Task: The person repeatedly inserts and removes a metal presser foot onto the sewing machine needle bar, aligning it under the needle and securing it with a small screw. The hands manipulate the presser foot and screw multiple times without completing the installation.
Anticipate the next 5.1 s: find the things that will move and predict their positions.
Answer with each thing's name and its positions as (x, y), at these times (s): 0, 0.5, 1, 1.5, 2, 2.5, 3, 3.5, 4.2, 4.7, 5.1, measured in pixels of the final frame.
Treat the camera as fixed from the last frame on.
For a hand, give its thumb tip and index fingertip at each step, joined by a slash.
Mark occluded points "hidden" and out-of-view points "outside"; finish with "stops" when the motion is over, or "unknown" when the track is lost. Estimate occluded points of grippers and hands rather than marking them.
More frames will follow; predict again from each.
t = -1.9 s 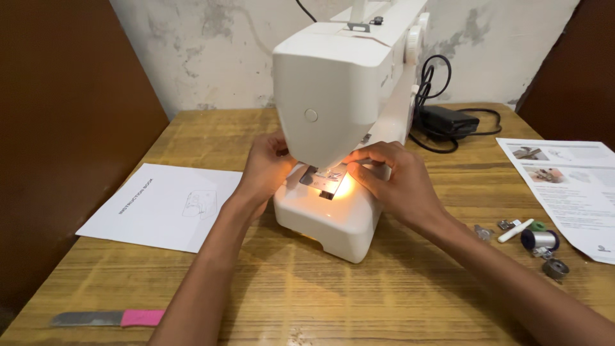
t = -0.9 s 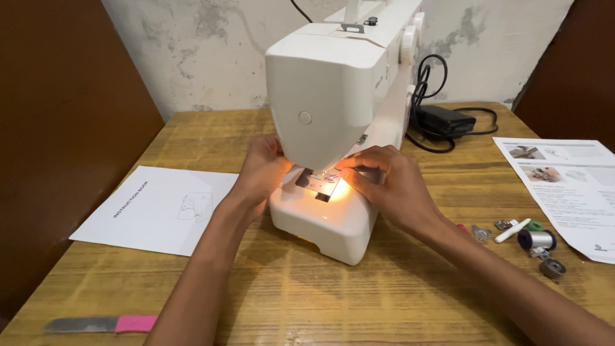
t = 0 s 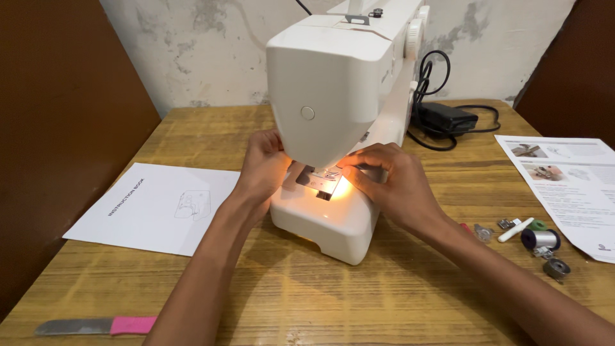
left hand: (300, 148)/(310, 153) (302, 147)/(308, 156) (306, 136)/(308, 154) (300, 150)/(302, 155) (305, 140)/(303, 149) (305, 137)/(309, 141) (299, 161)/(301, 156) (299, 166)/(302, 155) (303, 163)/(304, 153) (304, 161)/(309, 152) (304, 162)/(309, 152)
right hand: (347, 174)/(343, 162) (348, 175)/(344, 162) (347, 173)/(344, 163) (347, 173)/(344, 163) (347, 173)/(343, 162) (349, 172)/(346, 160) (337, 193)/(349, 163) (332, 190)/(345, 164) (333, 184)/(348, 166) stops

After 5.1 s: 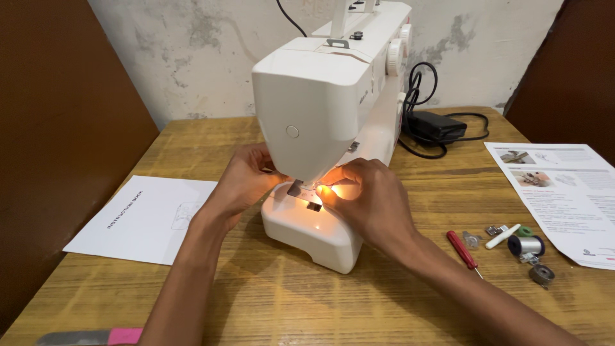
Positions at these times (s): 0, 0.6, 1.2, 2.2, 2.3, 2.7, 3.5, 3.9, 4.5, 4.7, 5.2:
wide metal presser foot: (318, 185) (328, 179) (344, 162) (349, 153) (348, 153) (350, 148) stops
left hand: (295, 174)/(300, 164) (295, 174)/(300, 164) (293, 174)/(300, 163) (296, 173)/(298, 163) (296, 173)/(298, 163) (292, 173)/(297, 162) (284, 164)/(287, 161) (287, 162)/(286, 159) (295, 157)/(295, 154) stops
right hand: (322, 195)/(338, 180) (342, 191)/(344, 175) (350, 169)/(357, 157) (349, 157)/(361, 145) (349, 157)/(363, 147) (389, 132)/(396, 132) (495, 198)/(500, 192) (501, 234)/(504, 226) (495, 227)/(493, 221) (493, 225)/(489, 221) (492, 222)/(501, 220)

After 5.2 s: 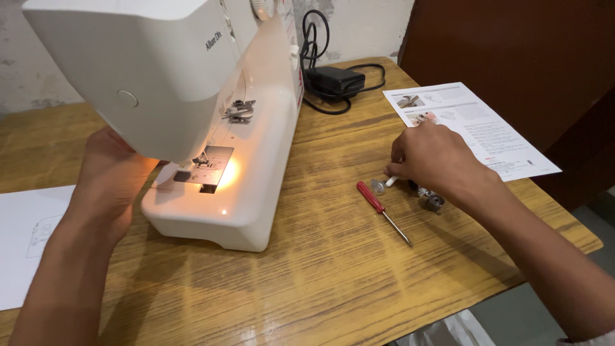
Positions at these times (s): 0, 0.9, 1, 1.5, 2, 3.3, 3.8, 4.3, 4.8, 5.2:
small metal presser foot: hidden (383, 164) (381, 165) (354, 159) (280, 165) (218, 166) (214, 167) (207, 169) stops
left hand: (175, 141)/(173, 132) (170, 139)/(170, 136) (171, 138)/(171, 135) (164, 137)/(171, 138) (164, 135)/(169, 136) (165, 157)/(176, 144) (168, 163)/(178, 148) (170, 159)/(176, 146) (172, 160)/(176, 151) (172, 160)/(175, 152)
right hand: (391, 172)/(399, 168) (389, 163)/(383, 159) (387, 161)/(381, 157) (357, 153)/(355, 152) (283, 157)/(284, 152) (236, 170)/(230, 155) (232, 169)/(231, 158) (219, 175)/(230, 156) (218, 179)/(225, 164) (219, 179)/(225, 164)

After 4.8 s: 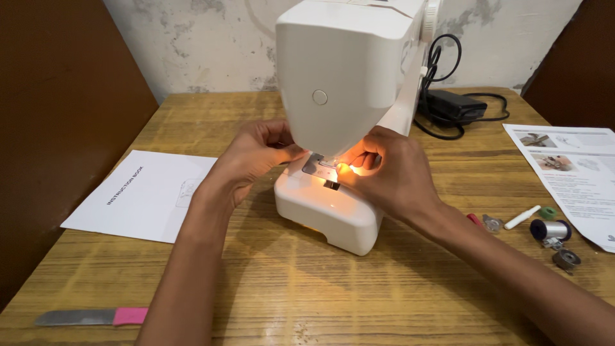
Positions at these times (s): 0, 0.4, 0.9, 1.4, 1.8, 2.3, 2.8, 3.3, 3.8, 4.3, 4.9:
left hand: (307, 151)/(310, 144) (306, 150)/(308, 144) (306, 150)/(308, 143) (306, 153)/(314, 144) (308, 150)/(317, 141) (301, 154)/(315, 138) (301, 154)/(315, 141) (299, 152)/(316, 139) (306, 156)/(312, 147) (319, 169)/(313, 159) (321, 171)/(314, 165)

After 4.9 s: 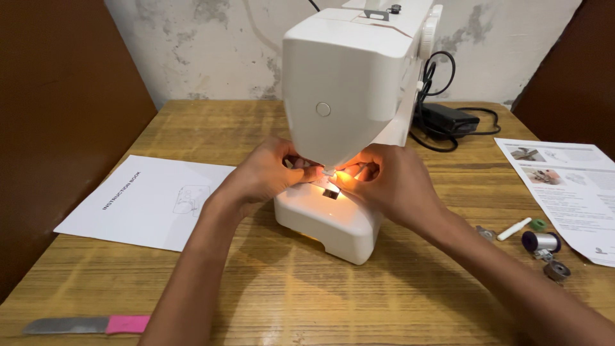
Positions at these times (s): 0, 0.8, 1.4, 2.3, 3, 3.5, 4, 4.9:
left hand: (322, 181)/(314, 175) (318, 169)/(313, 167) (311, 156)/(309, 161) (312, 159)/(307, 159) (305, 159)/(304, 164) (305, 160)/(306, 158) (307, 157)/(308, 155) (305, 139)/(317, 141)
right hand: (336, 181)/(347, 165) (331, 182)/(345, 167) (327, 183)/(341, 163) (329, 185)/(345, 168) (329, 181)/(342, 162) (345, 183)/(351, 163) (370, 165)/(368, 153) (367, 167)/(367, 155)

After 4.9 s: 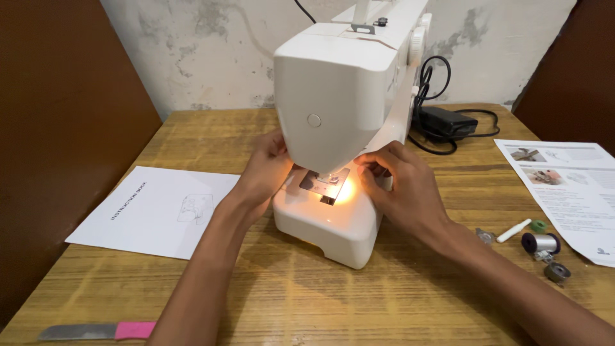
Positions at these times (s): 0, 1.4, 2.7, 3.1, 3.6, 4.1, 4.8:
left hand: (302, 148)/(313, 149) (325, 151)/(325, 138) (326, 153)/(325, 143) (308, 146)/(313, 136) (302, 126)/(307, 120) (317, 140)/(318, 132) (325, 135)/(318, 115)

